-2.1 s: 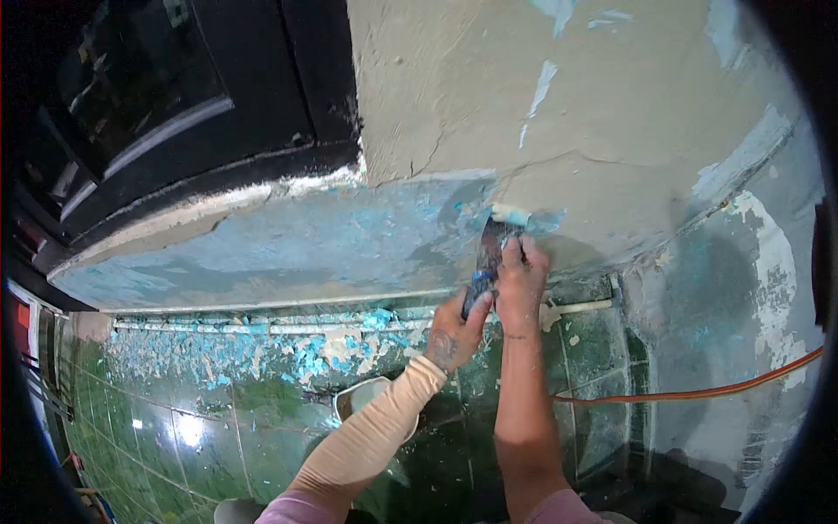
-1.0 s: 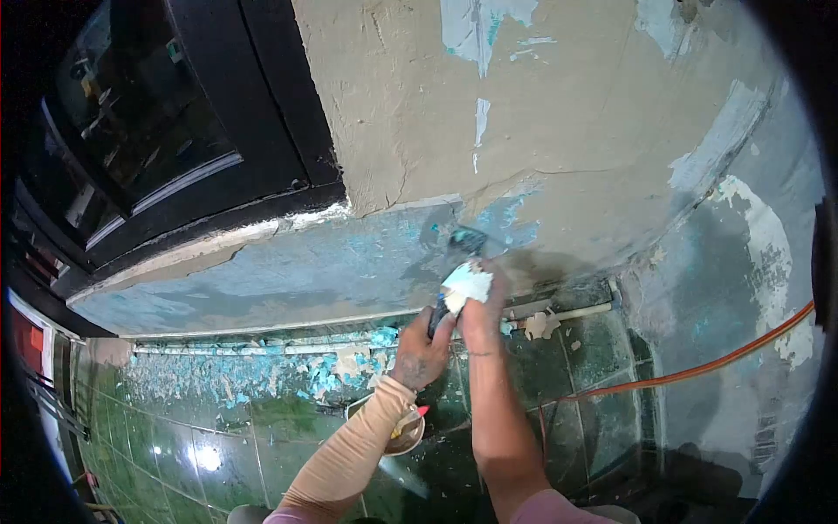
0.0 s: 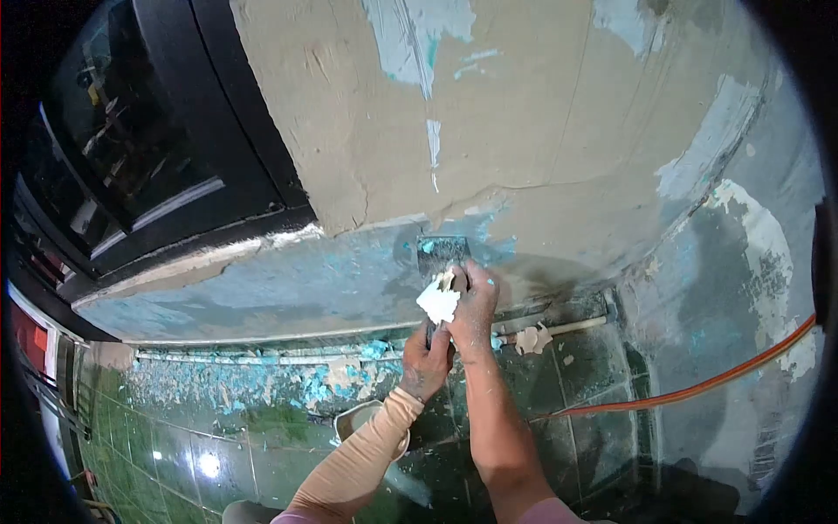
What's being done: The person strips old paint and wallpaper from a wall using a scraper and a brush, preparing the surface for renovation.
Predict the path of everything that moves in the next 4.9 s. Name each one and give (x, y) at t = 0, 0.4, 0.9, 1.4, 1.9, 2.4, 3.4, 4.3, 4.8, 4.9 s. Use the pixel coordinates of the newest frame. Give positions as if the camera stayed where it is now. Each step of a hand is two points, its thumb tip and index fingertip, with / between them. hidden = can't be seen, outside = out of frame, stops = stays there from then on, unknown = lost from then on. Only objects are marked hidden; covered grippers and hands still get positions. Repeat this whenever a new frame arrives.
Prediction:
metal scraper with blue-black handle: (440, 269) (474, 232) (444, 265) (462, 241) (425, 272) (415, 281) (478, 270) (514, 256) (586, 234) (598, 229)
left hand: (443, 326)/(449, 335) (464, 304)/(463, 304) (446, 321)/(450, 332) (459, 295)/(455, 319) (417, 312)/(397, 319) (393, 311)/(374, 316) (471, 303)/(456, 311) (514, 290)/(493, 296) (598, 256)/(568, 264) (613, 251)/(583, 258)
right hand: (452, 268)/(454, 277) (481, 231)/(480, 238) (458, 263)/(460, 276) (478, 236)/(479, 256) (444, 268)/(433, 282) (461, 257)/(437, 257) (506, 243)/(489, 243) (538, 233)/(511, 238) (603, 216)/(591, 212) (610, 219)/(596, 214)

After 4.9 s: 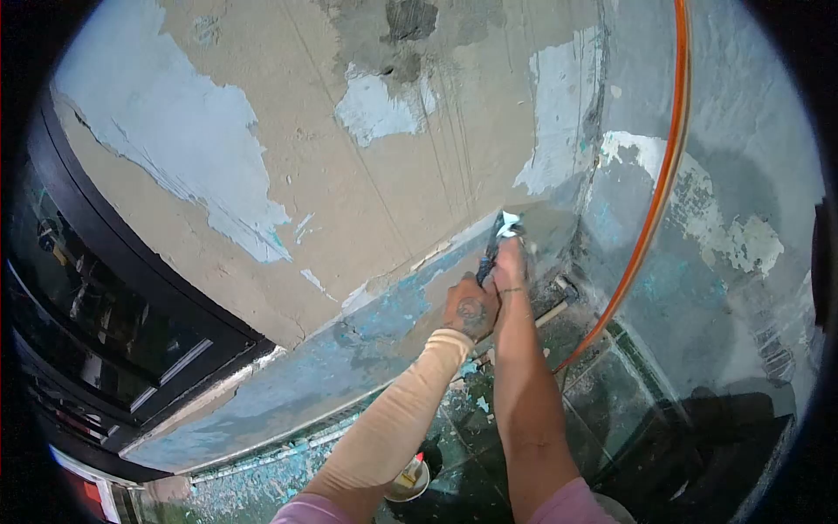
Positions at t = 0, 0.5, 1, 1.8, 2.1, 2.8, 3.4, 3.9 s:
metal scraper with blue-black handle: (490, 253) (469, 275) (378, 345) (402, 311) (422, 289) (425, 289) (460, 255) (529, 233)
left hand: (491, 276)/(475, 289) (470, 307)/(458, 311) (382, 374)/(377, 381) (403, 342)/(393, 351) (419, 318)/(406, 329) (431, 321)/(419, 334) (467, 289)/(450, 299) (535, 261)/(515, 269)
right hand: (508, 231)/(494, 234) (479, 262)/(467, 271) (389, 320)/(377, 329) (421, 282)/(407, 297) (443, 259)/(428, 274) (443, 264)/(427, 275) (470, 232)/(456, 243) (540, 223)/(519, 233)

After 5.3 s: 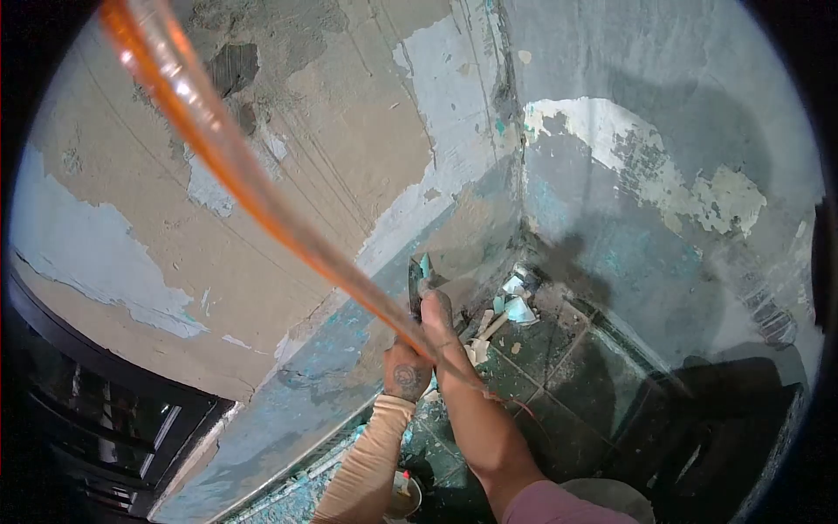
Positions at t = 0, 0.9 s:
metal scraper with blue-black handle: (415, 293) (391, 310)
left hand: (428, 335)/(416, 339) (398, 345)/(386, 358)
right hand: (423, 276)/(412, 297) (400, 290)/(386, 310)

